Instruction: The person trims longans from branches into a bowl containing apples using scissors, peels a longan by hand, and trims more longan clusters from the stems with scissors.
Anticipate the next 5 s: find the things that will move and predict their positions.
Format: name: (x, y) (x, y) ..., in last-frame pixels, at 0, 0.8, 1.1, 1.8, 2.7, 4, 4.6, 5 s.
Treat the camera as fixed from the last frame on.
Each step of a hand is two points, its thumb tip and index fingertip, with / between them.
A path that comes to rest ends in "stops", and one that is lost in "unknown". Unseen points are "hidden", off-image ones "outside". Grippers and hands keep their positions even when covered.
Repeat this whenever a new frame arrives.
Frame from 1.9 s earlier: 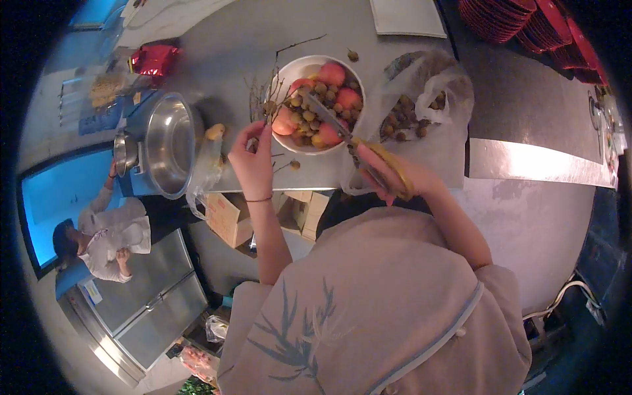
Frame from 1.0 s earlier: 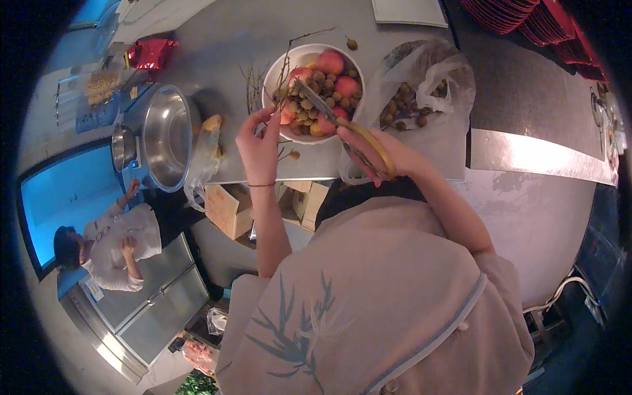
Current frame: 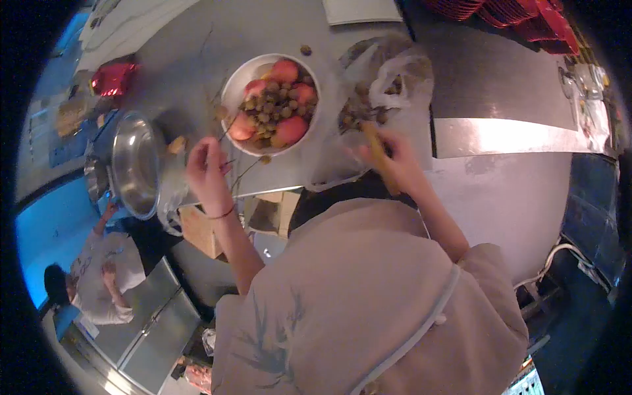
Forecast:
yellow-handled scissors: (375, 150) (422, 162) (335, 187) (312, 177) (296, 131) (454, 115) stops
nearly bare longan branch: (219, 128) (158, 161) (176, 190) (149, 169) (187, 90) (273, 94) (295, 141) (211, 165)
single longan: (221, 113) (158, 111) (149, 113) (132, 89) (188, 51) (282, 93) (309, 127) (314, 135)
left hand: (213, 141)/(216, 139) (156, 146)/(162, 145) (155, 158)/(161, 154) (133, 143)/(140, 138) (185, 82)/(188, 84) (260, 123)/(262, 123) (281, 155)/(283, 152) (213, 138)/(211, 134)
right hand: (361, 147)/(370, 146) (433, 164)/(408, 179) (345, 195)/(354, 219) (320, 180)/(328, 209) (298, 129)/(301, 151) (431, 101)/(432, 101) (314, 140)/(314, 116) (321, 148)/(316, 127)

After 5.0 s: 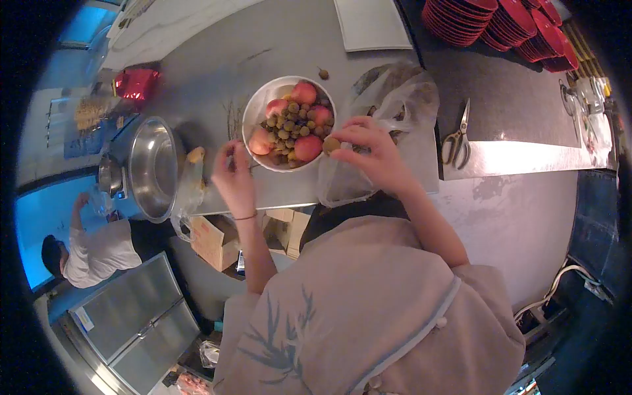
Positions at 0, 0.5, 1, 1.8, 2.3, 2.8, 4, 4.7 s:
nearly bare longan branch: (240, 163) (235, 198) (250, 162) stops
single longan: (331, 146) (340, 196) (289, 214) (289, 237) (211, 378) (163, 363) (150, 349) hidden
left hand: (240, 144)/(237, 141) (217, 204)/(213, 201) (200, 193)/(185, 200) (291, 251)/(276, 230) (210, 367)/(202, 367) (184, 366)/(154, 354) (183, 371)/(144, 348) outside
right hand: (337, 158)/(333, 139) (339, 204)/(338, 192) (292, 222)/(285, 207) (297, 246)/(291, 214) (224, 370)/(181, 370) (179, 364)/(131, 358) (160, 349)/(126, 341) (203, 392)/(152, 389)

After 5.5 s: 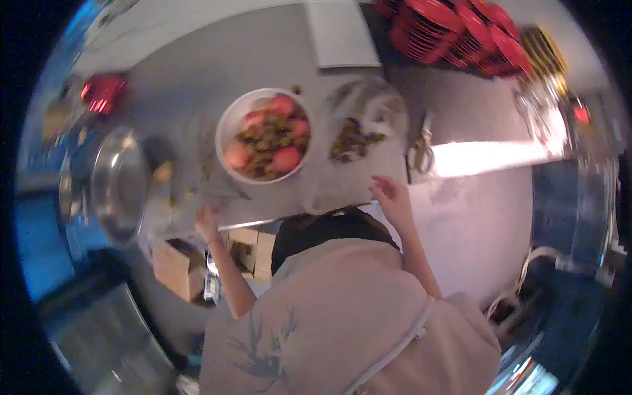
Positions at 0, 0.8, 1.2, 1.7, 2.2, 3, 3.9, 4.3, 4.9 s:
yellow-handled scissors: (424, 145) (424, 145) (424, 145) (424, 145) (424, 145) (423, 142) (447, 160) (371, 162) (357, 163)
fruit-laden longan branch: (353, 141) (353, 141) (353, 141) (358, 146) (360, 143) (353, 159) (275, 134) (234, 148) (233, 152)
left hand: (210, 207)/(201, 206) (329, 166)/(325, 167) (357, 173)/(358, 169) (343, 184)/(342, 169) (359, 166)/(355, 152) (343, 168)/(342, 164) (215, 190)/(224, 180) (182, 223)/(185, 205) (188, 226)/(190, 204)
right hand: (374, 188)/(375, 180) (402, 166)/(394, 163) (435, 172)/(424, 166) (364, 167)/(359, 159) (372, 166)/(369, 153) (418, 149)/(427, 155) (464, 155)/(436, 150) (413, 167)/(390, 182) (391, 158)/(379, 188)

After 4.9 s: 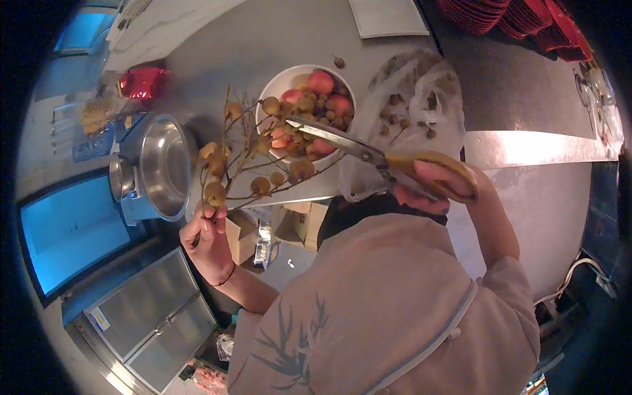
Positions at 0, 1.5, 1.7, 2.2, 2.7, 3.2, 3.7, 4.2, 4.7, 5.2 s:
yellow-handled scissors: (385, 162) (351, 143) (349, 143) (361, 131) (360, 145) (356, 143) (350, 135) (349, 137) (348, 136) (369, 139)
fruit-laden longan branch: (253, 148) (266, 144) (266, 143) (269, 142) (266, 152) (272, 159) (274, 156) (277, 155) (275, 154) (262, 148)
left hand: (203, 229)/(205, 208) (227, 179)/(232, 168) (227, 178)/(232, 166) (226, 178)/(233, 166) (219, 203)/(220, 189) (219, 212)/(225, 197) (223, 207)/(230, 189) (225, 207)/(229, 189) (224, 201)/(227, 187) (216, 198)/(217, 187)
right hand: (419, 167)/(406, 197) (349, 147)/(376, 173) (349, 148)/(365, 171) (373, 125)/(365, 146) (386, 129)/(388, 182) (378, 133)/(382, 183) (359, 127)/(377, 170) (366, 129)/(374, 175) (353, 137)/(350, 162) (387, 133)/(399, 175)

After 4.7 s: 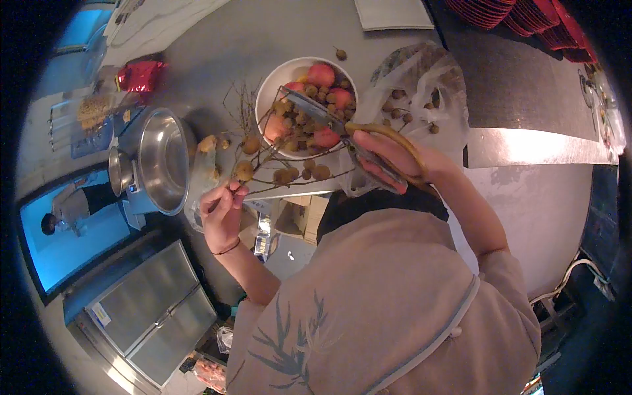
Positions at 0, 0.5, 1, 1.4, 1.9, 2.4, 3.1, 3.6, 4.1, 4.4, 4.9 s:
yellow-handled scissors: (352, 132) (374, 136) (364, 148) (362, 144) (358, 137) (359, 130) (377, 119) (385, 155) (385, 155) (385, 164) (387, 162)
fruit-laden longan branch: (275, 151) (261, 144) (262, 149) (268, 153) (264, 145) (265, 133) (255, 148) (260, 140) (257, 139) (249, 138) (246, 142)
left hand: (222, 199)/(226, 185) (214, 195)/(215, 184) (215, 202)/(218, 190) (219, 207)/(221, 194) (216, 198)/(215, 186) (219, 179)/(224, 172) (218, 178)/(221, 174) (264, 180)/(263, 171) (259, 166)/(258, 157) (257, 182)/(265, 167) (260, 188)/(266, 171)
right hand: (357, 134)/(352, 159) (392, 130)/(403, 174) (379, 145)/(395, 187) (376, 142)/(388, 183) (369, 144)/(376, 170) (367, 135)/(374, 161) (391, 115)/(386, 146) (414, 159)/(410, 183) (406, 161)/(423, 190) (405, 169)/(417, 193) (405, 174)/(428, 191)

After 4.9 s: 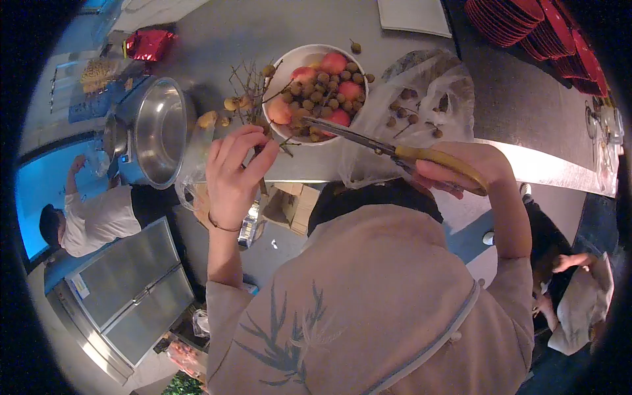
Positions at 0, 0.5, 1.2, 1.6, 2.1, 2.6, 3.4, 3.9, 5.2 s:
yellow-handled scissors: (397, 153) (393, 152) (382, 126) (379, 125) (374, 170) (339, 153) (332, 137) (340, 132) (368, 148)
fruit-laden longan branch: (258, 113) (266, 109) (266, 99) (233, 92) (234, 96) (238, 99) (245, 105) (246, 95) (244, 95)
left hand: (265, 162)/(274, 145) (270, 164)/(282, 147) (265, 145)/(276, 130) (196, 117)/(197, 110) (187, 126)/(193, 114) (187, 134)/(194, 120) (208, 136)/(216, 124) (217, 118)/(225, 110) (218, 121)/(222, 109)
right hand: (416, 165)/(433, 187) (415, 179)/(423, 176) (396, 144)/(427, 158) (393, 141)/(397, 157) (398, 186)/(394, 198) (350, 160)/(357, 195) (342, 141)/(352, 177) (348, 126)/(346, 154) (378, 159)/(379, 185)

